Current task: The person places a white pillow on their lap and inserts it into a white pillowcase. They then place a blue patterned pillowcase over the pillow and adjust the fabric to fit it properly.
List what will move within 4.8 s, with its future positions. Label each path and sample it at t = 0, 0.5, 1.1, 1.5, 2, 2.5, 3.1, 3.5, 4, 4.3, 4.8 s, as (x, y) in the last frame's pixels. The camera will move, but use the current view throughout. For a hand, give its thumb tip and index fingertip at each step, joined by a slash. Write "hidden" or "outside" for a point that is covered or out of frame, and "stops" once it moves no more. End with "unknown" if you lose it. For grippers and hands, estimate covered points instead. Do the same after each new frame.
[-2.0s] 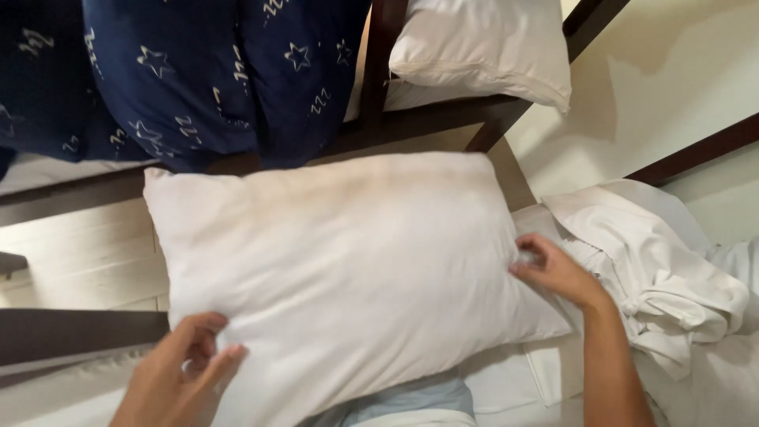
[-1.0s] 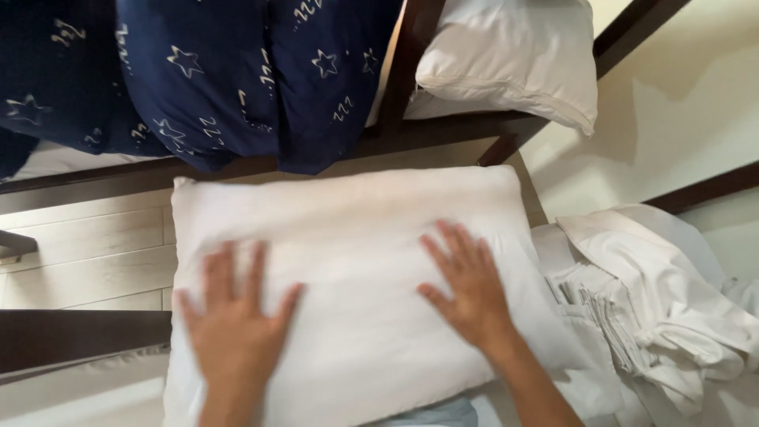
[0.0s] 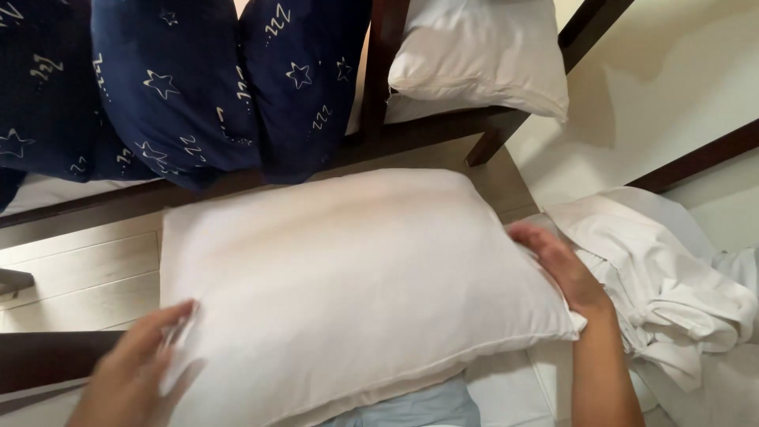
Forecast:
white pillow: (350, 291) (346, 297) (344, 298) (343, 298) (357, 308) (370, 300) (329, 336) (319, 355) stops
left hand: (176, 355)/(182, 312) (340, 309)/(304, 258) (210, 389)/(178, 384) (202, 409)/(172, 406) (218, 271)/(188, 248) (189, 219)/(178, 212) (154, 284)/(106, 281) (179, 283)/(147, 280) (149, 288)/(142, 284) (162, 284)/(148, 287) (158, 297)/(132, 272)
right hand: (584, 231)/(532, 218) (362, 293)/(360, 234) (421, 248)/(421, 207) (228, 241)/(221, 206) (227, 283)/(214, 238) (236, 252)/(234, 221) (175, 281)/(167, 268) (191, 275)/(173, 268) (182, 273)/(176, 261) (169, 292)/(151, 278) (170, 281)/(163, 269)

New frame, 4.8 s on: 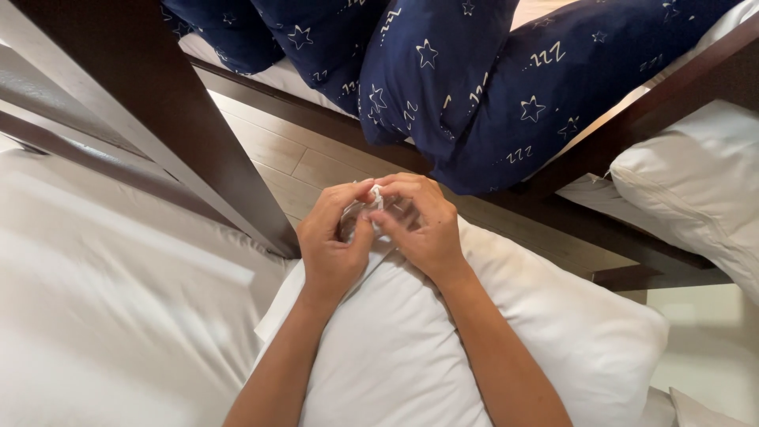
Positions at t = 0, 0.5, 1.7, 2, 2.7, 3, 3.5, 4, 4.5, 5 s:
white pillow: (451, 344) (453, 343) (550, 296) (557, 333) (519, 333) (537, 325) (540, 327) (655, 316) (486, 286) (478, 290)
left hand: (364, 210)/(368, 182) (379, 207)/(374, 194) unknown
right hand: (378, 204)/(382, 192) (393, 193)/(393, 189) outside/(707, 416) outside outside/(612, 401) outside outside (758, 412)/outside (649, 379)/(694, 376) outside

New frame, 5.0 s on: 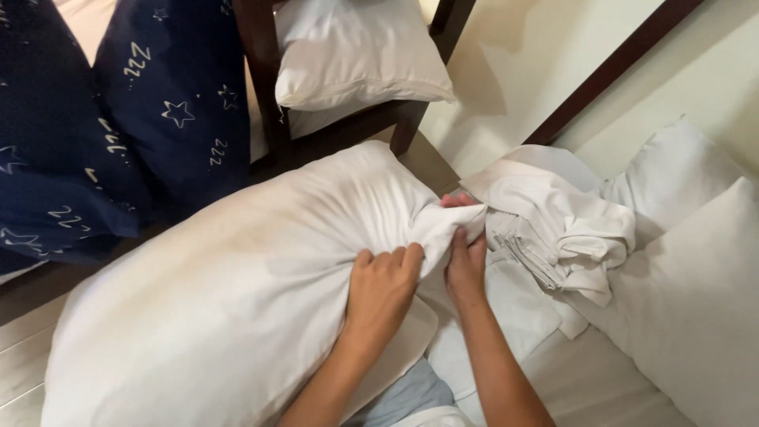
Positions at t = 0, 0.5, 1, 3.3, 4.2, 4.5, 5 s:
white pillow: (243, 297) (269, 292) (273, 306) (459, 171) (741, 161) stops
left hand: (405, 267)/(408, 259) (371, 310)/(341, 236) (392, 344)/(363, 277) unknown
right hand: (446, 228)/(456, 199) (527, 212)/(487, 196) (401, 230)/(400, 190) (658, 261)/(668, 251) (744, 224)/outside (469, 219)/(476, 191) (356, 270)/(358, 245)

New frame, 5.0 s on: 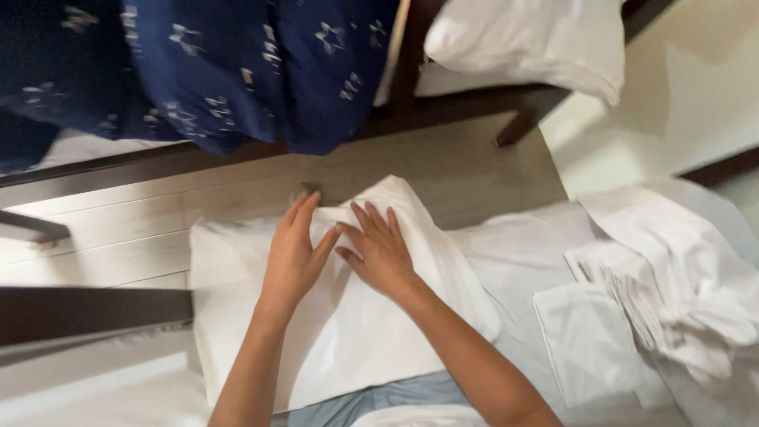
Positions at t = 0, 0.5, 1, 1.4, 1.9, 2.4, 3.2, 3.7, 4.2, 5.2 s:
white zippered pillowcase: (584, 346) (584, 346) (533, 253) (532, 252) (348, 278) (242, 285) (268, 258) (148, 305) outside (32, 385)
left hand: (336, 226)/(312, 191) (375, 225)/(365, 203) (383, 228)/(375, 208) (384, 232)/(377, 211) (343, 268)/(340, 251) (256, 327)/(213, 321) (240, 351)/(231, 338) (112, 346)/(106, 342) outside (265, 313)/(250, 308)
right hand: (339, 251)/(343, 221) (467, 249)/(480, 227) (521, 242)/(536, 232) (540, 236)/(545, 233) (354, 285)/(365, 249) (351, 275)/(346, 253) (404, 237)/(403, 216) (399, 164)/(398, 151) (346, 177)/(339, 183) (274, 315)/(280, 283)

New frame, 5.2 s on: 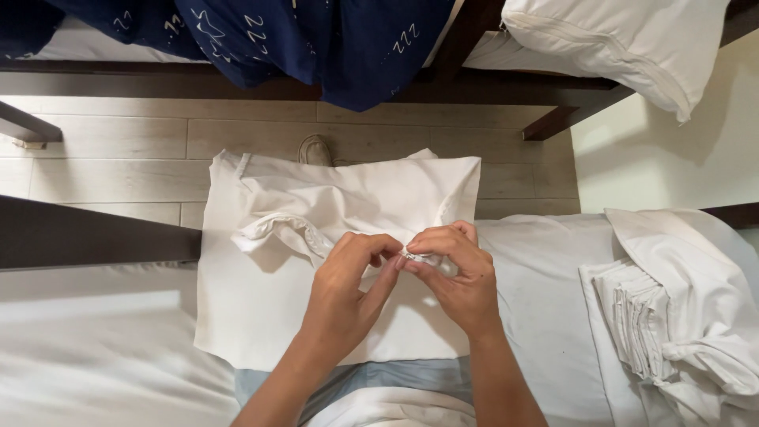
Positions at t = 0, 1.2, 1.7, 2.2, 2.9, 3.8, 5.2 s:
white zippered pillowcase: (356, 213) (364, 222) (357, 221) (361, 215) (269, 172) (317, 134) (337, 221)
left hand: (400, 263)/(396, 252) (364, 261)/(356, 252) (248, 232)/(234, 222) (341, 256)/(311, 187) (240, 209)/(186, 203) (240, 168)/(235, 114) (255, 316)/(258, 305)
right hand: (402, 269)/(419, 246) (430, 269)/(431, 256) (496, 246)/(501, 236) (464, 257)/(458, 251) (459, 201)/(454, 187) (419, 180)/(413, 156) (489, 212)/(482, 202)

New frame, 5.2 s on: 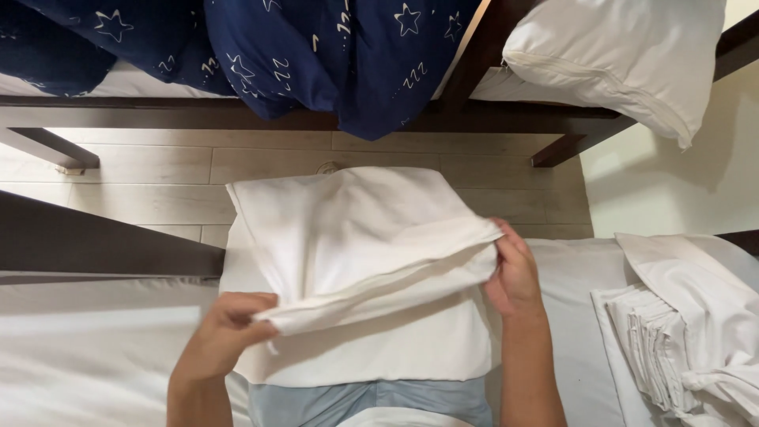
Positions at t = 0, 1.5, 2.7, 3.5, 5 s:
white zippered pillowcase: (356, 243) (379, 253) (379, 253) (338, 268) (365, 259)
navy star-patterned pillow: (403, 59) (425, 9) (472, 175) (478, 375) (485, 395)
left hand: (276, 332)/(279, 321) (419, 83)/(385, 31) (339, 300)/(366, 287) (342, 288)/(338, 268) (355, 347)/(337, 331)
right hand: (502, 237)/(495, 228) (427, 248)/(435, 225) (548, 190)/(506, 186) (524, 274)/(508, 274) (429, 235)/(414, 203)

